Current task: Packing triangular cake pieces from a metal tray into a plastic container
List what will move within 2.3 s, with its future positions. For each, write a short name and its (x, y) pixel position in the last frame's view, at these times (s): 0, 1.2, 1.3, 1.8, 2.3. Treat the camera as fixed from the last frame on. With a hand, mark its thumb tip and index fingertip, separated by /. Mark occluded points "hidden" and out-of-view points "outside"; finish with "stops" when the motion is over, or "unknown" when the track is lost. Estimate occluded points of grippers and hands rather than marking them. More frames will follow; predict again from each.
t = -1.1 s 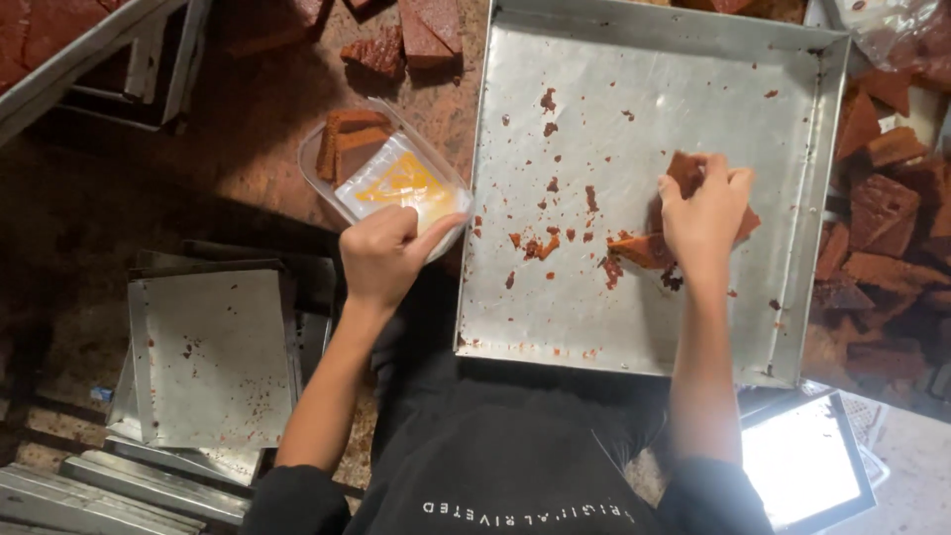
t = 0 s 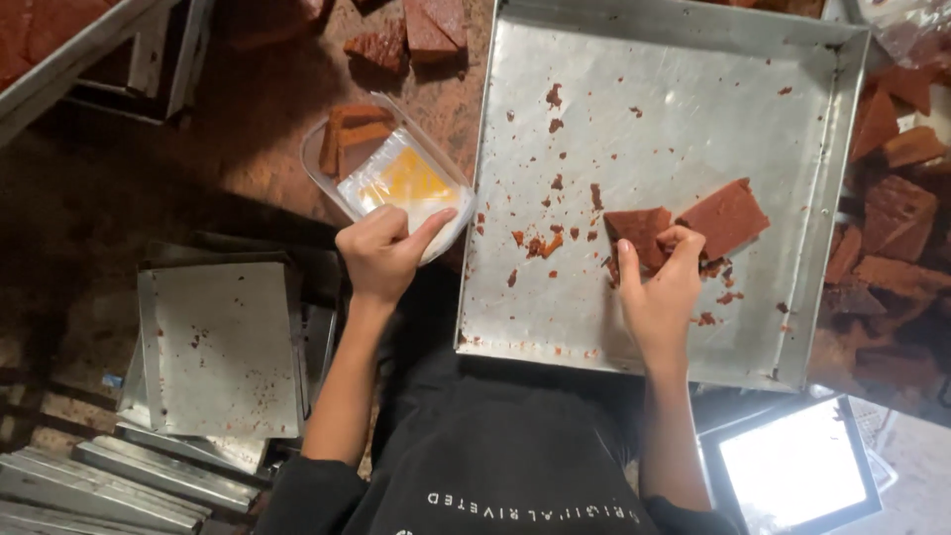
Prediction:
triangular brown cake piece: (639, 233) (520, 218) (516, 277) hidden hidden
triangular brown cake piece: (724, 217) (724, 217) (724, 217) (721, 219) (667, 211)
clear plastic wrapper with yellow logo: (404, 184) (555, 253) (537, 306) hidden hidden
left hand: (447, 214)/(399, 248) (546, 334)/(577, 314) (527, 341)/(560, 315) (459, 224)/(412, 247) (405, 215)/(399, 226)
right hand: (627, 240)/(666, 237) (530, 232)/(548, 201) (544, 274)/(531, 261) (652, 228)/(678, 213) (679, 219)/(734, 204)

